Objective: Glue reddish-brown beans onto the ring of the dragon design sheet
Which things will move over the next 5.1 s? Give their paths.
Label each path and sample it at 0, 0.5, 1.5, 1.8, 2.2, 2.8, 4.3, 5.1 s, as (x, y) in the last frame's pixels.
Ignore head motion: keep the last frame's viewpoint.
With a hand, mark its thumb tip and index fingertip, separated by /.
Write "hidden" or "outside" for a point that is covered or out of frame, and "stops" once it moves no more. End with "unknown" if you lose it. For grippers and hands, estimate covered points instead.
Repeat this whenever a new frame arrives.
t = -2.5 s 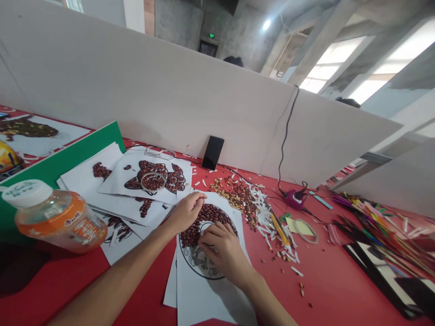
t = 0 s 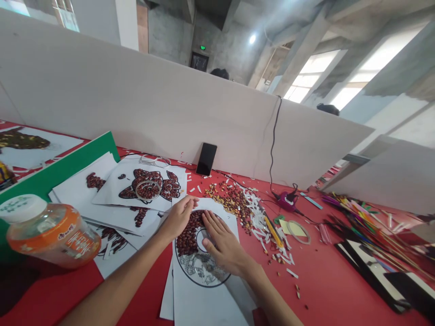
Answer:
reddish-brown bean: hidden (234, 193) (188, 250) (182, 256) (183, 256) hidden hidden hidden
right hand: (200, 241)/(201, 215) (237, 192)/(234, 194) (192, 251)/(188, 251) (186, 255)/(183, 256) (186, 256)/(182, 256) (188, 253)/(183, 251) (170, 245)/(192, 252) (176, 239)/(196, 247)

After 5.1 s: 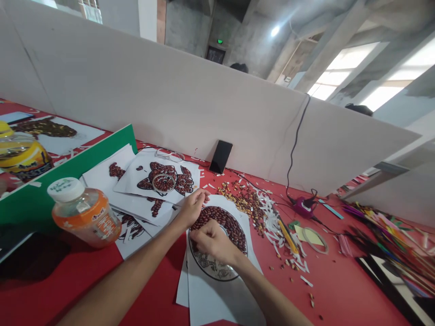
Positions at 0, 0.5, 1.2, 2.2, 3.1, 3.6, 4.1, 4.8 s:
reddish-brown bean: hidden hidden hidden hidden (250, 187) (211, 242) (201, 249) hidden
right hand: (191, 233)/(211, 243) (192, 232)/(213, 245) (260, 190)/(270, 199) (276, 189)/(270, 192) (252, 186)/(249, 188) (214, 244)/(213, 246) (206, 252)/(202, 250) (206, 262)/(201, 257)

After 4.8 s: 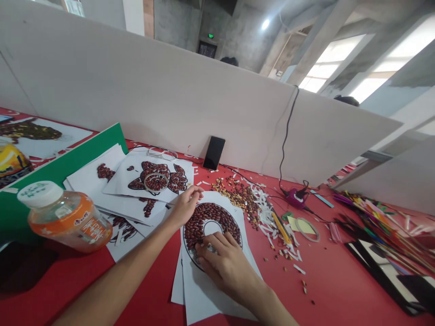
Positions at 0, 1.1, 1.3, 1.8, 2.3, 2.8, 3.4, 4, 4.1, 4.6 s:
reddish-brown bean: hidden hidden hidden hidden (242, 194) (213, 234) (203, 244) (206, 245) (206, 246) hidden
right hand: (201, 258)/(196, 254) (224, 209)/(218, 194) (213, 232)/(208, 208) (220, 217)/(214, 205) (244, 194)/(239, 195) (216, 234)/(214, 234) (207, 246)/(204, 248) (211, 246)/(204, 245) (217, 248)/(205, 247) (212, 255)/(202, 252)

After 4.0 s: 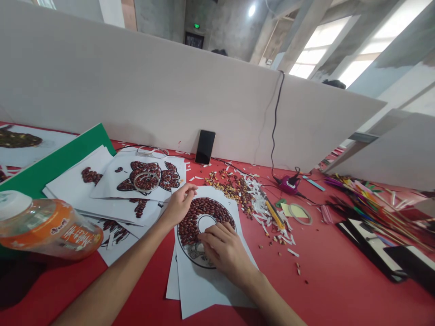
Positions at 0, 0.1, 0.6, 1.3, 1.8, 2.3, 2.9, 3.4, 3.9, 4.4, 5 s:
left hand: (194, 190)/(198, 190) (194, 191)/(198, 190) (195, 191)/(198, 190) (197, 193)/(200, 192) (200, 197)/(203, 196) (203, 208)/(209, 205) (205, 208)/(209, 204) (200, 193)/(205, 189) (215, 150)/(201, 141) (205, 159)/(201, 147) (204, 162)/(200, 149)
right hand: (205, 239)/(198, 238) (210, 241)/(199, 240) (206, 247)/(196, 246) (203, 249)/(197, 248) (198, 254)/(199, 260) (207, 246)/(202, 247) (240, 200)/(233, 196) (234, 177)/(237, 176) (238, 179)/(236, 182) stops

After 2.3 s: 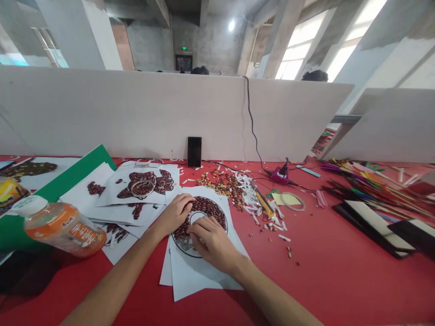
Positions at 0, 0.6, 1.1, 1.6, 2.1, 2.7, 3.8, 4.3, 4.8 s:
left hand: (191, 203)/(197, 201) (193, 203)/(198, 200) (188, 191)/(193, 187) (203, 153)/(189, 147) (196, 163)/(191, 153) (195, 165)/(190, 154) (192, 163)/(186, 153) (196, 160)/(189, 152) (192, 152)/(191, 148)
right hand: (193, 234)/(189, 236) (225, 193)/(219, 191) (224, 175)/(227, 174) (227, 176)/(227, 180) stops

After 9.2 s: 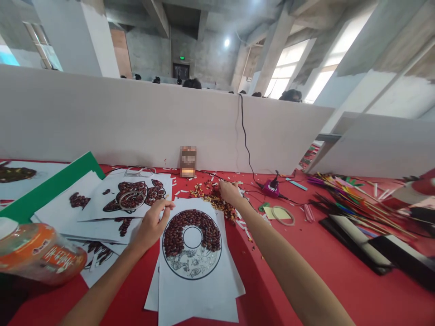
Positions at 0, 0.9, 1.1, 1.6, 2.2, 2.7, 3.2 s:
reddish-brown bean: hidden (219, 210) (216, 210) (198, 225) (168, 256) stops
left hand: (168, 207)/(173, 207) (167, 214)/(173, 216) (170, 218)/(177, 221) (173, 225)/(184, 224) stops

